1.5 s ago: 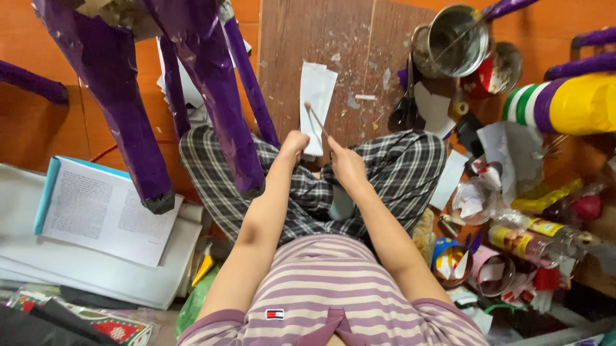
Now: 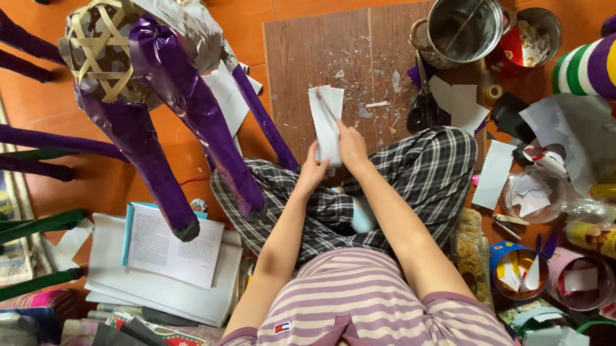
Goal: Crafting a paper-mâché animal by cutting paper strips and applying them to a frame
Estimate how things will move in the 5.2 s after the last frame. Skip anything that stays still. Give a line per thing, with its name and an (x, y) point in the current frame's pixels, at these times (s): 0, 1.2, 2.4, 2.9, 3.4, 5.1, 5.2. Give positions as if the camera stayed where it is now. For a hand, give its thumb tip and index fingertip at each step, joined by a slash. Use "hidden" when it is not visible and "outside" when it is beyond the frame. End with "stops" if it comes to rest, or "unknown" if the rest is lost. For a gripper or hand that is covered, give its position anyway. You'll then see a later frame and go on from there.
thin glue brush: (328, 109) (472, 65) (472, 65) (472, 65) (472, 65) hidden (462, 54)
purple paper strip with white back: (325, 125) (334, 138) (141, 128) (164, 108) (157, 112) (141, 105) (141, 105)
left hand: (330, 159)/(321, 144) (328, 161)/(326, 160) (66, 169)/(83, 167) (99, 135)/(116, 135) (66, 112)/(119, 119) (302, 161)/(305, 155) (309, 158)/(311, 151)
right hand: (344, 136)/(337, 121) (345, 157)/(343, 143) (193, 83)/(198, 96) (212, 67)/(216, 88) (198, 69)/(202, 86) unknown

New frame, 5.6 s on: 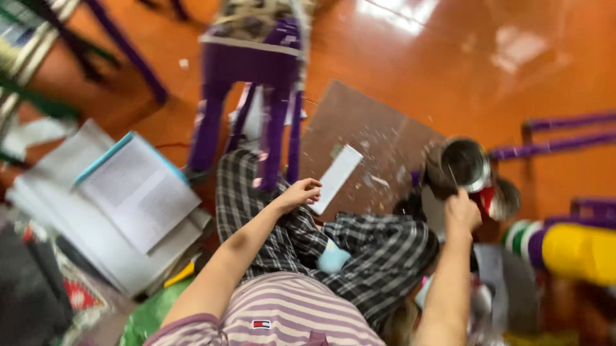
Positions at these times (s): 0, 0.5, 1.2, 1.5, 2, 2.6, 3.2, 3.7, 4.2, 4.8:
thin glue brush: (454, 183) (460, 166) (459, 167) (415, 195) (343, 156) (327, 204) (351, 181) (358, 152) (359, 152) (466, 182)
left hand: (319, 191)/(321, 185) (326, 200)/(317, 186) (324, 185)/(320, 185) (331, 197)/(324, 179) (332, 192)/(322, 183) (324, 189)/(324, 188) (324, 179)/(322, 180) (325, 188)/(316, 178) (313, 196)/(321, 194) (319, 196)/(319, 191)
right hand: (457, 200)/(456, 194) (426, 193)/(422, 194) (433, 193)/(437, 187) (407, 199)/(404, 194) (354, 182)/(350, 172) (338, 240)/(336, 229) (353, 224)/(351, 207) (353, 184)/(353, 171) (354, 180)/(354, 168) (453, 199)/(437, 183)

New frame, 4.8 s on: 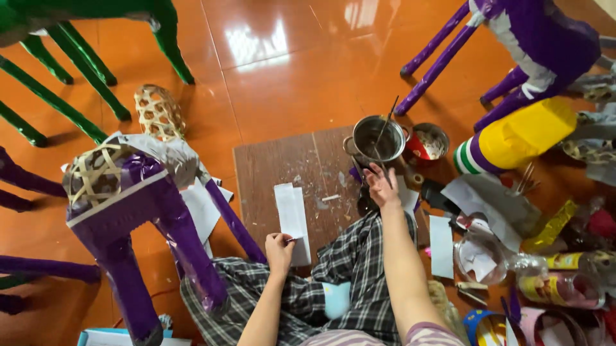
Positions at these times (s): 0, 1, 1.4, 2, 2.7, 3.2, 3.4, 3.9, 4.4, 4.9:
purple paper strip with white back: (287, 216) (220, 239) (81, 203) (97, 196) (118, 187) (136, 181) (137, 180) (127, 180) stops
purple paper strip with white back: (300, 226) (300, 226) (300, 226) (300, 226) (300, 226) (300, 226) (300, 226) (300, 226) (294, 212) (288, 213)
left hand: (293, 241)/(290, 239) (175, 275)/(169, 271) (21, 247)/outside (45, 230)/(44, 207) (75, 214)/(71, 192) (90, 203)/(92, 184) (82, 205)/(85, 184) (142, 270)/(160, 259) (269, 233)/(279, 230) (290, 233)/(290, 224)
right hand: (392, 166)/(373, 163) (275, 212)/(271, 209) (170, 159)/(174, 171) (169, 162)/(172, 176) (182, 159)/(185, 149) (199, 159)/(188, 149) (198, 166)/(188, 156) (258, 221)/(257, 209) (294, 232)/(292, 230) (318, 213)/(319, 201)

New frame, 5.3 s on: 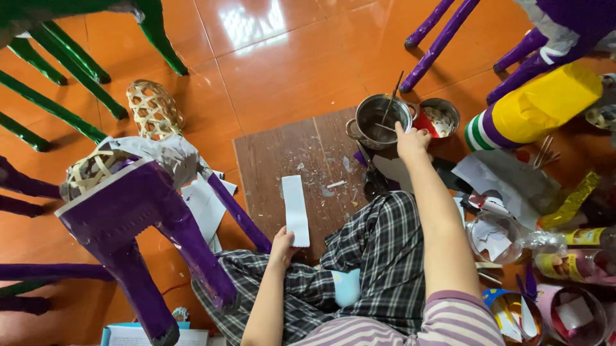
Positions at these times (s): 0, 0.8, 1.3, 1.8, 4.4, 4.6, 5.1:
thin glue brush: (390, 130) (367, 144) (306, 192) (310, 240) hidden hidden (360, 152)
purple paper strip with white back: (295, 210) (301, 210) (303, 206) (302, 202) (297, 209) (301, 224) (288, 253)
left hand: (295, 233)/(294, 223) (302, 232)/(296, 225) (304, 231)/(299, 224) (301, 229)/(304, 229) (293, 226)/(298, 223) (298, 233)/(302, 229) (274, 259)/(268, 251)
right hand: (402, 137)/(395, 124) (376, 164)/(373, 163) (330, 210)/(322, 200) (339, 260)/(329, 249) unknown

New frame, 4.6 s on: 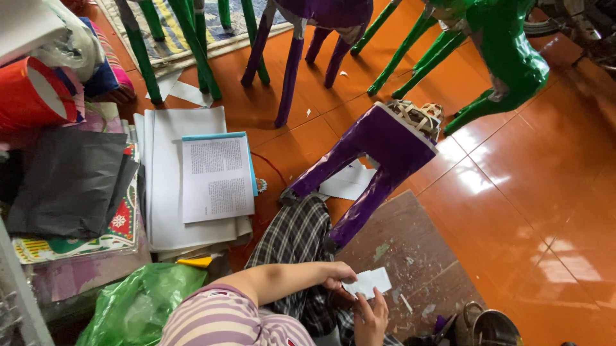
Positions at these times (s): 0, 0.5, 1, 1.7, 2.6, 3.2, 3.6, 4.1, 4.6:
purple paper-mâché animal with exposed bamboo frame: (385, 142) (385, 142) (385, 142) (385, 142) (391, 152) (397, 154) (400, 157) (444, 181) (485, 224)
purple paper strip with white back: (368, 284) (382, 296) (397, 196) (410, 131) (404, 138) (409, 141) (416, 140) hidden hidden
left hand: (359, 283)/(363, 286) (384, 288)/(391, 280) (353, 164)/(357, 158) (371, 100)/(389, 94) (371, 119)/(385, 115) (375, 132)/(379, 129) (355, 152)/(354, 147) (360, 232)/(376, 189) (424, 242)/(432, 224)
right hand: (363, 304)/(360, 294) (387, 300)/(409, 286) (436, 238)/(441, 234) (449, 166)/(454, 151) (429, 176)/(435, 159) (431, 169)/(430, 159) (417, 199)/(390, 199) (392, 278)/(422, 247) (465, 264)/(462, 257)

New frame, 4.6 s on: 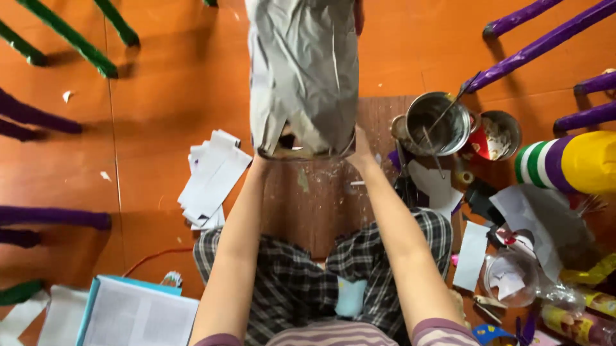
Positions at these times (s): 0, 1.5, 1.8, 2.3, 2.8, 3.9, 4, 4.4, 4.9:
purple paper-mâché animal with exposed bamboo frame: (303, 77) (319, 82) stops
white paper strip with zigzag edge: (214, 183) (214, 183) (195, 168) (197, 172) (257, 280) (325, 336) outside (301, 330) outside
black-handled pinking shears: (404, 178) (404, 178) (404, 178) (404, 178) (404, 178) (398, 162) (397, 164) (375, 246) (334, 298)
left hand: (294, 156)/(279, 132) (199, 180)/(194, 176) (196, 168)/(195, 168) (220, 179)/(208, 171) (260, 230)/(243, 214) (267, 248)/(260, 238) (274, 255)/(270, 243) (283, 255)/(275, 233) (281, 289)/(273, 258)
right hand: (338, 123)/(333, 116) (295, 218)/(304, 189) (293, 219)/(305, 190) (298, 219)/(310, 189) (288, 264)/(282, 239) (396, 185)/(405, 158) (392, 187)/(407, 158) (383, 301)/(369, 272) outside/(321, 328)

